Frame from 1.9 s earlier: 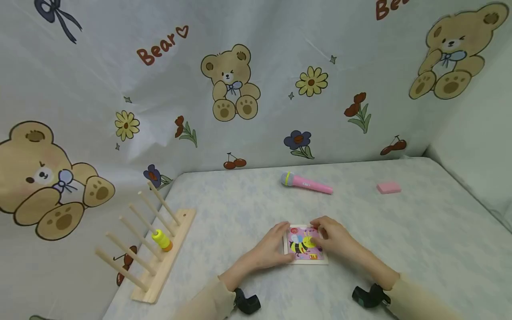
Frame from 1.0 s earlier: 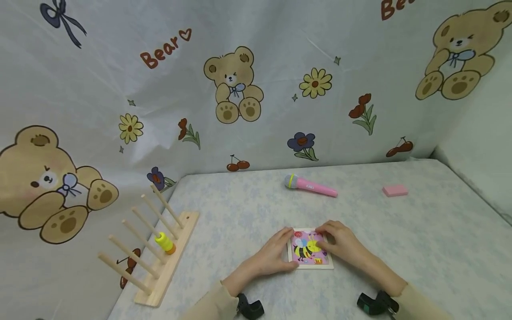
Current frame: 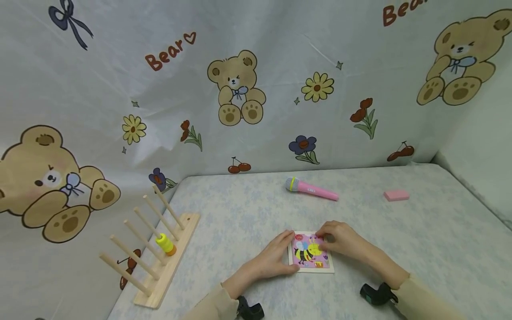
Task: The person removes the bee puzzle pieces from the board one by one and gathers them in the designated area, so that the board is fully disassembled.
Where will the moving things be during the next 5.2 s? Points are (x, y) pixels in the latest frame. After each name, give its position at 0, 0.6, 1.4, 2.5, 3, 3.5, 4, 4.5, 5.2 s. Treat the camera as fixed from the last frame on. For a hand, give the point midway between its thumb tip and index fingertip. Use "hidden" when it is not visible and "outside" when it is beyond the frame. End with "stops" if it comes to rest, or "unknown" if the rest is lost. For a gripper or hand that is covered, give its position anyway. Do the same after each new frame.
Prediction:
pink corner puzzle piece with bee antenna: (320, 240) (320, 240) (320, 240) (320, 240) (320, 240) (320, 240) (314, 235) (318, 224) (372, 210)
right hand: (321, 243) (321, 241) (321, 244) (319, 237) (316, 235) (315, 235) (315, 237) (321, 227) (376, 211)

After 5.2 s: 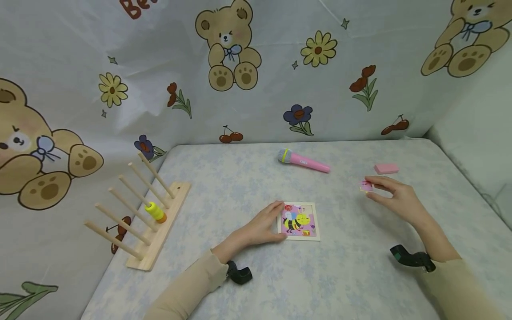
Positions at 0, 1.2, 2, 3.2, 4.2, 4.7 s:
pink corner puzzle piece with bee antenna: (366, 186) (389, 198) stops
yellow and pink bee face puzzle piece: (307, 220) (307, 220) (307, 220) (305, 218) (373, 204) (400, 222)
right hand: (370, 187) (392, 197) (312, 215) (311, 218) (381, 204) (411, 219)

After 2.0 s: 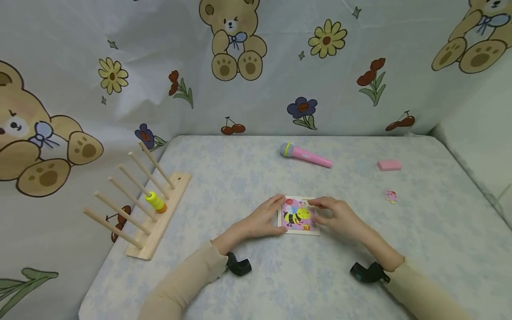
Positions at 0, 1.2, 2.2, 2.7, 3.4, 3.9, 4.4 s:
yellow and pink bee face puzzle piece: (306, 214) (307, 214) (377, 202) (403, 220) (399, 219) stops
right hand: (315, 211) (313, 214) (385, 202) (414, 217) (385, 202) (317, 221) (314, 225)

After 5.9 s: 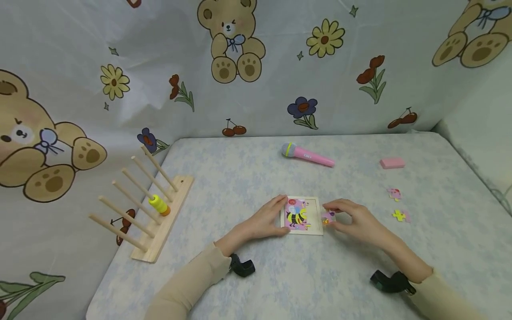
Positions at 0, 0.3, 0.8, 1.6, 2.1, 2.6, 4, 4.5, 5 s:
pink corner puzzle piece with orange honey pot: (329, 218) (371, 219) (410, 240) (412, 242) stops
pink edge puzzle piece with red tab: (301, 204) (301, 204) (301, 204) (301, 204) (301, 204) (301, 204) (301, 201) (335, 185) (366, 183)
right hand: (332, 218) (373, 219) (412, 238) (358, 203) (308, 204) (306, 207) (306, 202) (340, 187) (373, 184)

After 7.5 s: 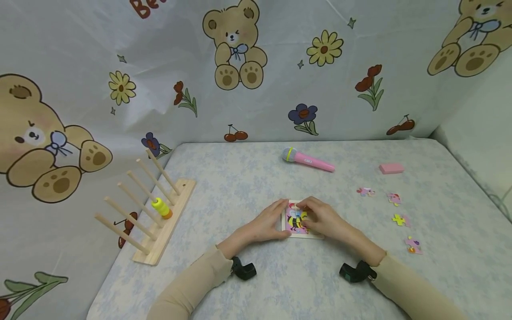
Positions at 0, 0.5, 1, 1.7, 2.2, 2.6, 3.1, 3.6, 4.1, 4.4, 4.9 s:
puzzle piece with bee stripes and blue wing: (301, 217) (301, 215) (332, 201) (373, 213) stops
right hand: (303, 216) (303, 215) (336, 200) (377, 210) (341, 207) (307, 225) (305, 231) stops

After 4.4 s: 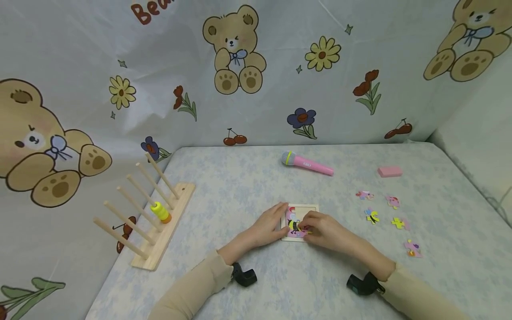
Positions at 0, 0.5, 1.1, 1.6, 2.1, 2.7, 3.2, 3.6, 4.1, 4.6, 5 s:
pink edge puzzle piece with bee belly and legs: (301, 232) (301, 232) (301, 232) (300, 232) (301, 231) (307, 228) (363, 229) (374, 241) stops
right hand: (304, 235) (303, 235) (303, 236) (303, 234) (302, 234) (310, 230) (366, 231) (378, 242) (334, 218) (295, 214) (295, 215)

